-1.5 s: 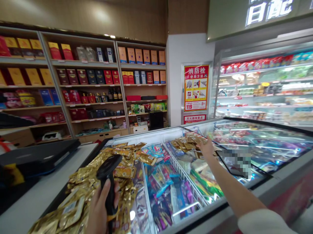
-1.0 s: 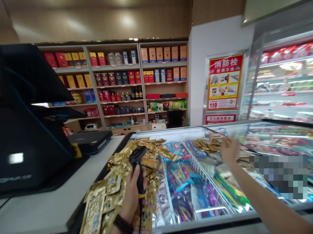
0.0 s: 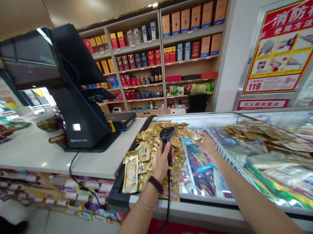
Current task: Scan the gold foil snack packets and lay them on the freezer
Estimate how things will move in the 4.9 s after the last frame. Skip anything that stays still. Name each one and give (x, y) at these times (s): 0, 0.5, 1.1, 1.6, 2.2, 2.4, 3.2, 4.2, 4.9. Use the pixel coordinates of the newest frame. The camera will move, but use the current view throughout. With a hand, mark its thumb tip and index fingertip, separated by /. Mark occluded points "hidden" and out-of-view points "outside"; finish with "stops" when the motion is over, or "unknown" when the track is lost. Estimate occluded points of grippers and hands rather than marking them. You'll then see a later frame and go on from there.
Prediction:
black handheld barcode scanner: (167, 140) (173, 141) (175, 142) (169, 141) (167, 141) (166, 140) (162, 139) (147, 140) (158, 142)
gold foil snack packet: (193, 135) (190, 133) (190, 132) (198, 129) (264, 123) (262, 124) (256, 127) hidden hidden
left hand: (171, 141)/(172, 145) (177, 144)/(175, 153) (179, 145)/(176, 153) (175, 142)/(173, 150) (173, 143)/(169, 147) (173, 144)/(169, 147) (166, 139)/(167, 147) (150, 140)/(153, 146) (160, 144)/(161, 149)
right hand: (195, 140)/(196, 137) (194, 129)/(196, 130) (194, 128)/(196, 129) (204, 128)/(208, 129) (269, 116)/(275, 122) unknown

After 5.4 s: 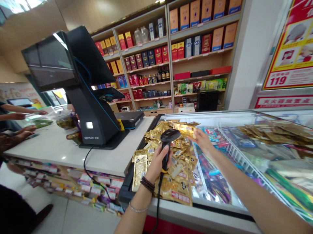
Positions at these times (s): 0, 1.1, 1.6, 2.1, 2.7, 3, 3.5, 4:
black handheld barcode scanner: (168, 142) (163, 141) hidden hidden (159, 139) (160, 140) (169, 142) (173, 143)
gold foil snack packet: (185, 130) (209, 126) (290, 126) (284, 127) hidden hidden hidden hidden
gold foil snack packet: hidden hidden hidden hidden (177, 134) (176, 138) (193, 134) (191, 132)
left hand: (169, 144)/(172, 149) (164, 143)/(166, 154) unknown
right hand: (191, 129)/(190, 130) (217, 128)/(219, 126) (289, 122)/(291, 118) (285, 128)/(290, 124) (180, 139)/(176, 132) (178, 141)/(174, 139) (199, 133)/(198, 131) (197, 130)/(196, 129)

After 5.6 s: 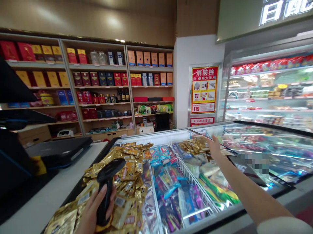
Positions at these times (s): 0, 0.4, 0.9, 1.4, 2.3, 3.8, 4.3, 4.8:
black handheld barcode scanner: (108, 181) (104, 179) (100, 182) (110, 181) (111, 182) (104, 180) (94, 182) (97, 181)
gold foil snack packet: (203, 140) (198, 143) hidden hidden hidden hidden hidden hidden
gold foil snack packet: hidden hidden (128, 172) (133, 166) (141, 154) (202, 140) (194, 143) hidden
left hand: (110, 183)/(110, 190) (103, 182)/(108, 194) (101, 184)/(107, 191) (110, 186)/(115, 189) (110, 188)/(113, 195) (108, 184)/(107, 198) (94, 184)/(101, 191) (98, 183)/(105, 185)
right hand: (205, 137)/(208, 133) (178, 140)/(180, 135) (126, 181)/(126, 172) unknown

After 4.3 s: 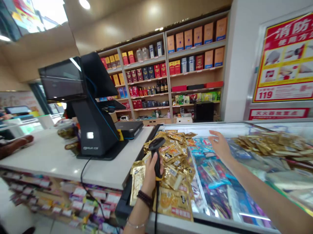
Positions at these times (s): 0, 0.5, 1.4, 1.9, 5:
black handheld barcode scanner: (156, 151) (157, 151) (167, 154) (169, 156) (157, 151)
gold foil snack packet: hidden (177, 155) (186, 141) (190, 144) (265, 135)
left hand: (158, 152)/(160, 158) (160, 152)/(162, 156) (169, 157)/(169, 162) (171, 160)/(174, 162) (160, 152)/(161, 160)
right hand: (209, 137)/(208, 131) (187, 158)/(177, 153) (188, 147)/(191, 143) (197, 141)/(198, 142) (257, 134)/(260, 130)

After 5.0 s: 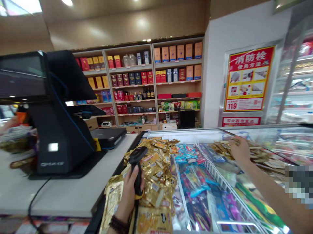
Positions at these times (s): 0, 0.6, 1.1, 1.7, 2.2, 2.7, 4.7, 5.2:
black handheld barcode scanner: (136, 163) (134, 163) (137, 162) (144, 164) (150, 166) (151, 166) (142, 165) (141, 164)
gold foil snack packet: hidden (159, 162) (159, 162) (172, 155) (170, 158) hidden (243, 140) (240, 144)
left hand: (139, 165)/(141, 173) (136, 164)/(140, 166) (140, 165)/(144, 165) (147, 168)/(148, 172) (151, 172)/(150, 179) (153, 173)/(152, 178) (145, 168)/(143, 173) (142, 165)/(144, 170)
right hand: (228, 140)/(230, 136) (162, 165)/(154, 159) (175, 162)/(173, 160) (178, 158)/(180, 156) (175, 158)/(176, 154) unknown

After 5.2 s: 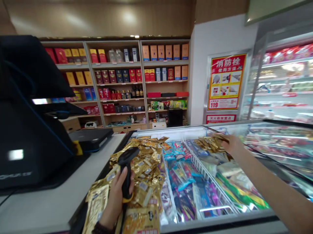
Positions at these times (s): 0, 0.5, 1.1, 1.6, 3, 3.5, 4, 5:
black handheld barcode scanner: (127, 165) (121, 164) (124, 164) (127, 163) (136, 168) (125, 165) (126, 165) (122, 165)
gold foil snack packet: hidden hidden (149, 152) (151, 152) (153, 149) (190, 139) (220, 137) (209, 146)
left hand: (128, 166)/(131, 170) (124, 166)/(128, 167) (126, 166)/(133, 164) (128, 166)/(133, 169) (137, 173)/(140, 177) (129, 167)/(131, 168) (131, 167)/(130, 171) (123, 167)/(130, 165)

